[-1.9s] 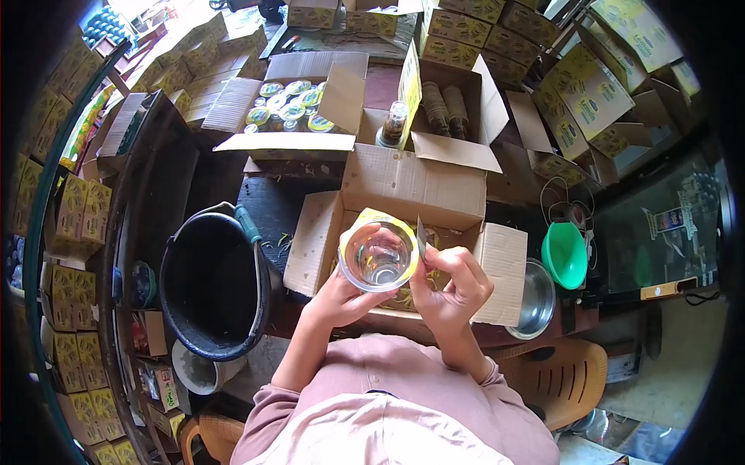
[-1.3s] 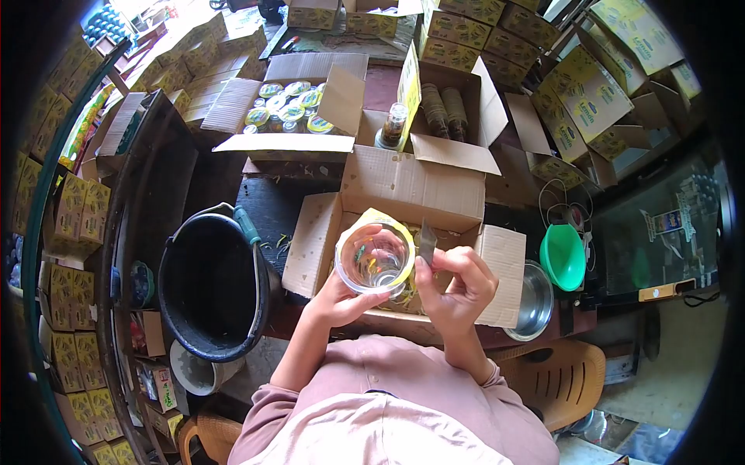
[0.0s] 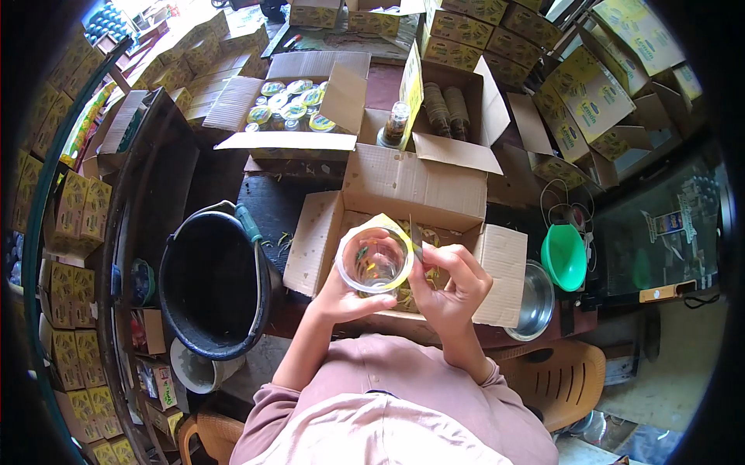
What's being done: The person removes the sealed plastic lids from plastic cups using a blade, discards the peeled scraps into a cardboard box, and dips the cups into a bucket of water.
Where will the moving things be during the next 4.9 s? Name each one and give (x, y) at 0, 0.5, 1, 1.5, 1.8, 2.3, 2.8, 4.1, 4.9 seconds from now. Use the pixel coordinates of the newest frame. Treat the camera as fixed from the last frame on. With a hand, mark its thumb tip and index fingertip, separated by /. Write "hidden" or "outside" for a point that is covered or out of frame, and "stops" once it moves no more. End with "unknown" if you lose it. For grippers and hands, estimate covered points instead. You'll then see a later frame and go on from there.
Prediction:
clear plastic cup with yellow rim: (375, 259) (377, 252) (375, 254) (384, 260) (382, 260) (388, 273) (383, 249) (385, 253) (377, 258)
small metal blade: (416, 238) (418, 238) (414, 243) (430, 243) (424, 248) (422, 243) (422, 238) (419, 224) (422, 258)
left hand: (390, 296)/(382, 233) (395, 283)/(377, 225) (396, 289)/(376, 226) (401, 300)/(387, 233) (400, 299)/(383, 233) (395, 309)/(395, 248) (385, 281)/(380, 226) (398, 289)/(390, 231) (394, 288)/(381, 233)
right hand: (415, 260)/(423, 249) (415, 260)/(425, 247) (417, 262)/(421, 253) (426, 262)/(434, 254) (422, 266)/(429, 256) (424, 264)/(428, 252) (424, 257)/(429, 247) (419, 245)/(425, 233) (417, 274)/(427, 272)

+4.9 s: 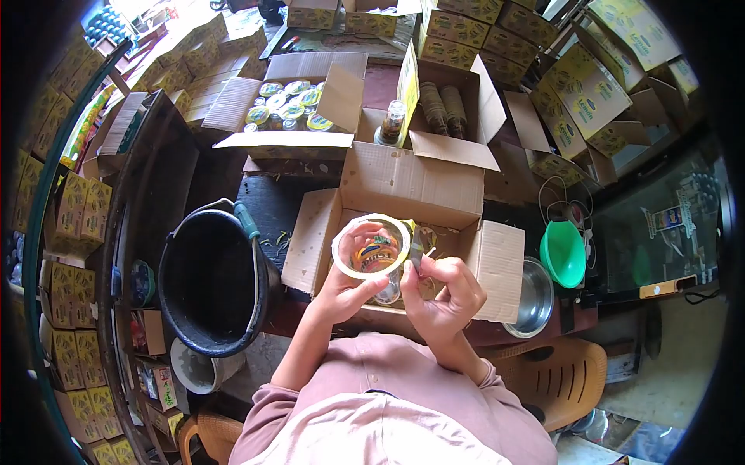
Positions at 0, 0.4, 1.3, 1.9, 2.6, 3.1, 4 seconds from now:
small metal blade: (416, 249) (421, 246) (421, 250) (428, 244) (417, 254) (427, 252) (433, 247)
left hand: (389, 281)/(376, 226) (397, 287)/(380, 230) (390, 295)/(378, 232) (388, 298)/(379, 233) (393, 284)/(372, 233) (399, 287)/(378, 234) (399, 288)/(372, 231)

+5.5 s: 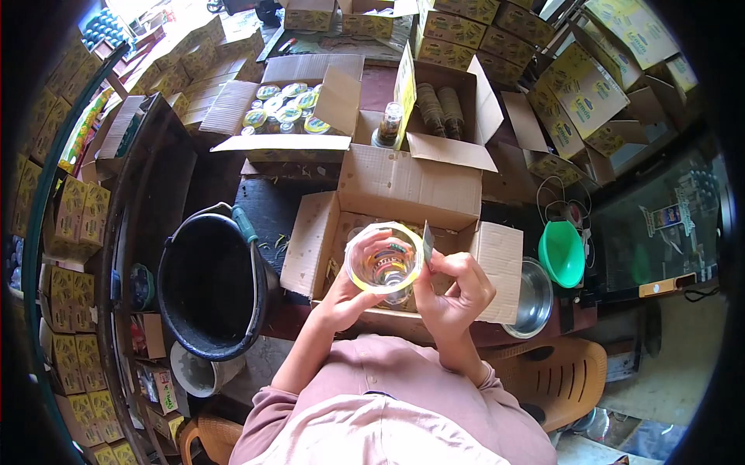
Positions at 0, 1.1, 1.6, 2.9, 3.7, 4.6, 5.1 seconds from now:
clear plastic cup with yellow rim: (385, 259) (386, 276) (376, 264) (381, 270) (379, 277) (384, 270) (380, 270)
small metal blade: (427, 242) (426, 258) (429, 262) (422, 245) (417, 252) stops
left hand: (386, 293)/(380, 231) (401, 302)/(385, 248) (393, 298)/(372, 236) (389, 304)/(387, 247) (397, 315)/(390, 246) (402, 302)/(388, 243) (395, 304)/(389, 247)
right hand: (419, 263)/(430, 255) (423, 270)/(432, 266) (418, 278)/(434, 280) (418, 263)/(425, 259) (414, 267)/(422, 259) (416, 268)/(425, 265) (415, 269)/(425, 267)

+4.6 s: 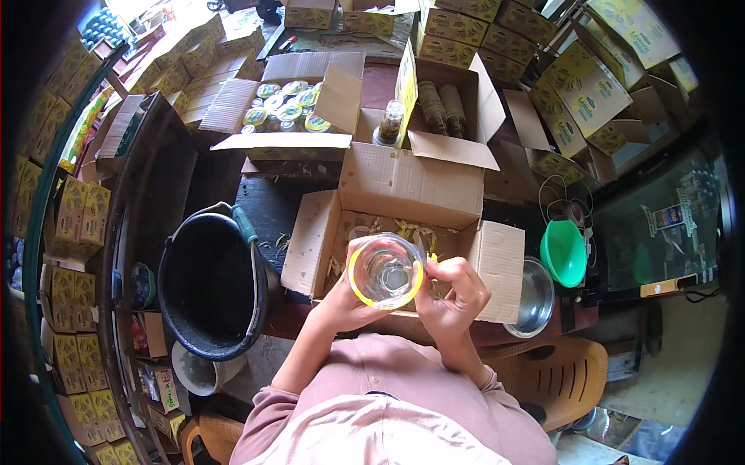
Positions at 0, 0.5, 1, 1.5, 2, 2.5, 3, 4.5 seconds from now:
small metal blade: (423, 252) (420, 255) (423, 270) (424, 259) (422, 252) (419, 243) (426, 252) (426, 259)
right hand: (418, 270)/(426, 267) (417, 270)/(426, 268) (417, 282)/(428, 283) (413, 277)/(427, 276) (414, 272)/(426, 268) (417, 267)/(425, 261) (422, 270)/(429, 263) (421, 274)/(431, 273)

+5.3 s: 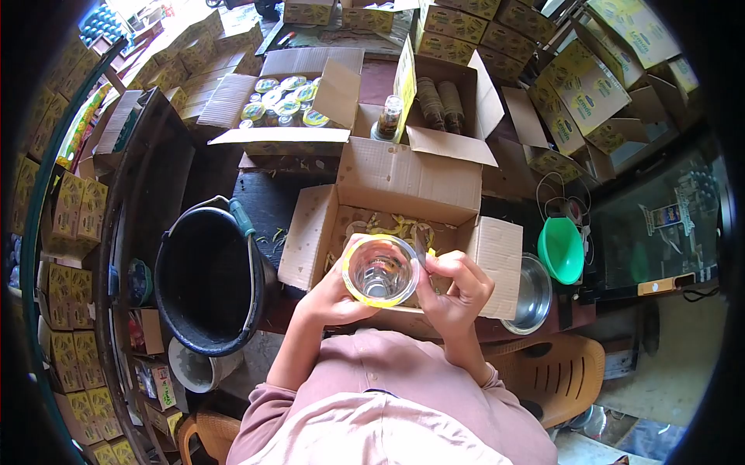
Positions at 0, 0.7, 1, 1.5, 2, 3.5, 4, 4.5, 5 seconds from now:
clear plastic cup with yellow rim: (381, 271) (369, 266) (363, 265) (375, 269) (383, 270) (345, 261) (193, 292) (193, 298) (191, 266)
small metal blade: (419, 248) (451, 240) (447, 243) (417, 261) (426, 245) (410, 275) (411, 286) (411, 290) (420, 286)
left hand: (388, 305)/(391, 246) (366, 296)/(380, 237) (357, 293)/(375, 236) (393, 309)/(388, 243) (397, 308)/(397, 246) (371, 277)/(330, 226) (183, 297)/(189, 273) (184, 307)/(188, 282) (178, 280)/(186, 259)
right hand: (418, 265)/(426, 263) (440, 253)/(450, 252) (437, 258)/(448, 255) (414, 273)/(421, 268) (421, 262)/(429, 255) (419, 287)/(420, 231) (419, 293)/(417, 238) (413, 297)/(413, 267) (421, 293)/(423, 264)

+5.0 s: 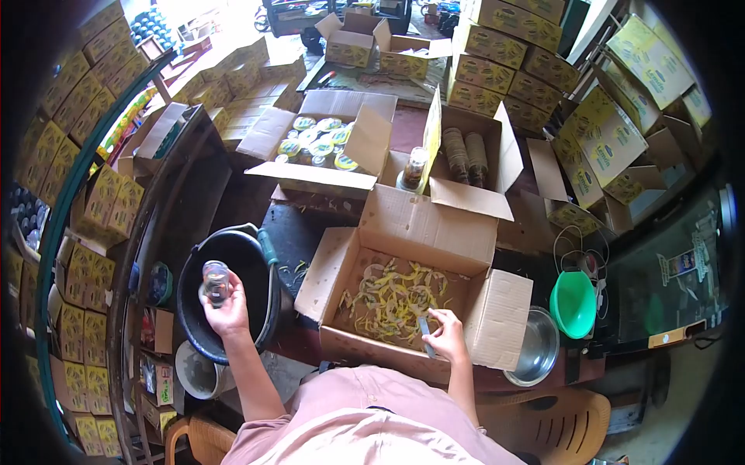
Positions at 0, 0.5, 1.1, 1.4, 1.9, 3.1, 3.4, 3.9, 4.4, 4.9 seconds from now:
clear plastic cup with yellow rim: (215, 281) (385, 141) (414, 164) (411, 170) (413, 170) (420, 167) (420, 167) (420, 167) (420, 167) hidden
small metal blade: (425, 331) (431, 325) (439, 307) (435, 302) (437, 302) (427, 300) (422, 296) (418, 295) (380, 270) (202, 296)
sealed cup with yellow lemon lid: (346, 163) (346, 163) (346, 163) (346, 163) (346, 163) (338, 155) (300, 121) (294, 183) (263, 296) (214, 300)
left hand: (201, 291)/(211, 273) (387, 155)/(386, 125) (411, 182)/(412, 174) (405, 183)/(408, 179) (409, 183)/(414, 173) (356, 163)/(332, 150) (312, 126)/(283, 121) (294, 166)/(292, 153) (292, 311)/(259, 275) (235, 307)/(207, 287)
right hand: (425, 338)/(430, 311) (431, 333)/(433, 306) (439, 317)/(440, 295) (435, 311)/(434, 288) (437, 310)/(438, 288) (430, 308)/(427, 277) (425, 307)/(427, 276) (419, 305)/(443, 270) (381, 290)/(385, 259) (224, 305)/(208, 294)

